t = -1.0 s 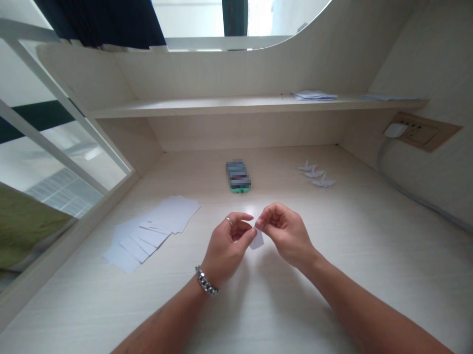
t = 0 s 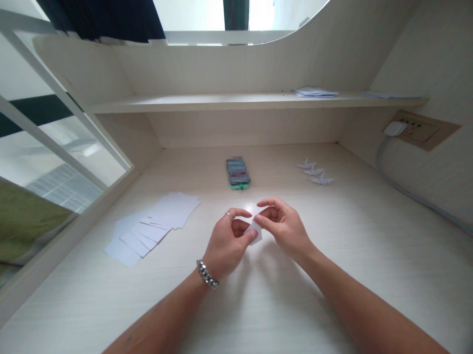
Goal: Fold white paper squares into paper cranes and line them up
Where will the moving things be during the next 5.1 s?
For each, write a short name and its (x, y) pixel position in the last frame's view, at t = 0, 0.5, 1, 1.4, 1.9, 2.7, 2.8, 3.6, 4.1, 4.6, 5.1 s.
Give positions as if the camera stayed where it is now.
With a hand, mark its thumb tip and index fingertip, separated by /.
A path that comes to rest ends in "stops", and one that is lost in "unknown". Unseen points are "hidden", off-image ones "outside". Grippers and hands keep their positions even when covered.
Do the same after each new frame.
partly folded white paper: (256, 226) (247, 221) (250, 226) (252, 226) (254, 226) (254, 219) (255, 219) (251, 222) (252, 223) stops
left hand: (260, 232)/(251, 218) (253, 222)/(248, 214) (253, 221)/(249, 220) (251, 220)/(247, 222) (252, 222)/(251, 225) (248, 219)/(247, 222) (251, 221)/(250, 222) (249, 222)/(247, 226) (252, 221)/(247, 231) (250, 222)/(249, 229) (249, 217)/(247, 221)
right hand: (255, 218)/(258, 208) (249, 223)/(255, 229) (250, 222)/(253, 229) (252, 219)/(254, 225) (254, 219)/(254, 224) (249, 224)/(251, 226) (251, 224)/(253, 227) (252, 222)/(251, 227) (251, 221)/(253, 230) (254, 217)/(255, 223) (254, 219)/(254, 226)

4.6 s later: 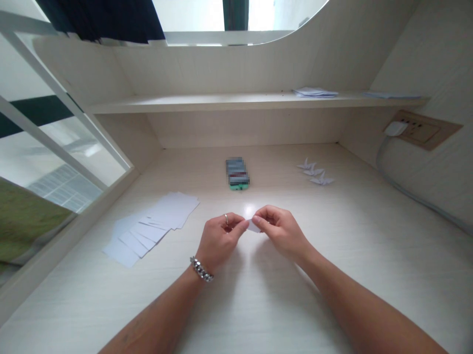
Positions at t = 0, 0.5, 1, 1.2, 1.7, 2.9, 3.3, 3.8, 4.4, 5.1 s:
left hand: (249, 223)/(248, 230) (247, 217)/(246, 222) (247, 220)/(245, 225) (248, 219)/(246, 220) (250, 221)/(250, 223) stops
right hand: (253, 218)/(254, 224) (253, 219)/(253, 227) (250, 224)/(251, 230) (251, 220)/(249, 227) (253, 218)/(253, 221) (254, 221)/(253, 226) (258, 216)/(258, 222) (251, 221)/(252, 226) (255, 213)/(254, 219) (258, 213)/(255, 212)

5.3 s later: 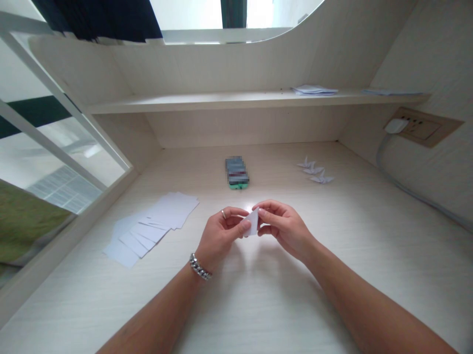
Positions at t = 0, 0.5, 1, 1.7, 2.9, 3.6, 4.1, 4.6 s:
left hand: (253, 224)/(248, 217) (254, 224)/(248, 216) (252, 223)/(248, 216) (252, 222)/(251, 218) (251, 224)/(239, 218) (253, 222)/(249, 228) (246, 217)/(243, 226) (250, 220)/(246, 228)
right hand: (259, 211)/(254, 212) (258, 211)/(256, 211) (258, 212)/(256, 213) (255, 213)/(251, 214) (262, 211)/(256, 208) (252, 214)/(257, 197) (251, 218)/(255, 204) (251, 220)/(255, 207)

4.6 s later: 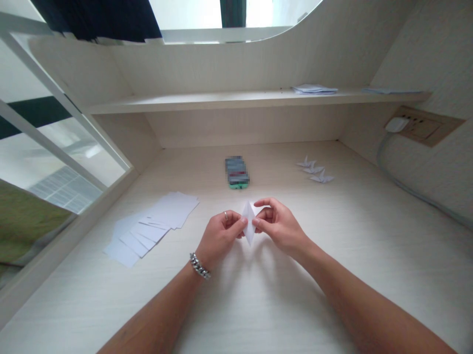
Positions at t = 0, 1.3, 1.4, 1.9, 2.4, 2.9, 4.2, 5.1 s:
partly folded white paper: (249, 222) (240, 217) (240, 219) (245, 222) (246, 220) (249, 220) (253, 213) (252, 221)
left hand: (250, 220)/(246, 227) (238, 207)/(235, 217) (237, 207)/(233, 216) (243, 211)/(238, 221) (231, 203)/(235, 206) (240, 214)/(242, 209) (252, 218)/(243, 216) (251, 216)/(247, 228)
right hand: (251, 220)/(254, 206) (245, 226)/(252, 234) (246, 225)/(253, 235) (244, 224)/(252, 234) (248, 222)/(256, 231) (252, 219)/(253, 228) (252, 210)/(250, 218) (249, 219)/(253, 230)

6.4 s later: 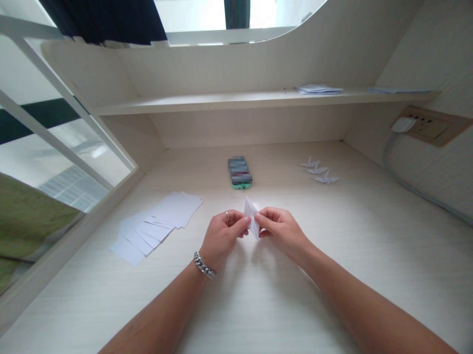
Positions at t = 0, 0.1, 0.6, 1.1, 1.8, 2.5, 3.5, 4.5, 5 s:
left hand: (253, 218)/(249, 225) (255, 219)/(251, 227) (255, 220)/(250, 226) (247, 211)/(243, 219) (235, 201)/(241, 211) (247, 213)/(242, 212) (253, 219)/(250, 214) stops
right hand: (254, 214)/(256, 224) (252, 216)/(257, 227) (247, 225)/(255, 234) (252, 227)/(259, 235) (253, 226)/(259, 233) (255, 214)/(256, 217) (253, 219)/(253, 216) (254, 220)/(248, 214) (254, 222)/(247, 211)

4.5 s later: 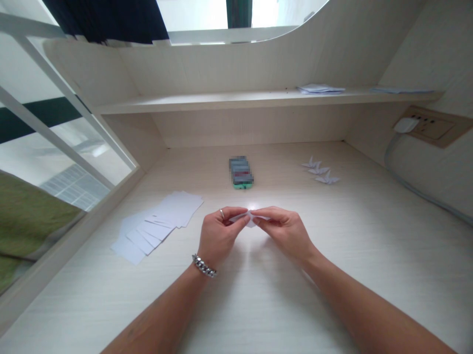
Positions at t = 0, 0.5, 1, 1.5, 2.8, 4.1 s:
partly folded white paper: (251, 219) (250, 220) (251, 222) (253, 224) (254, 225) (253, 228)

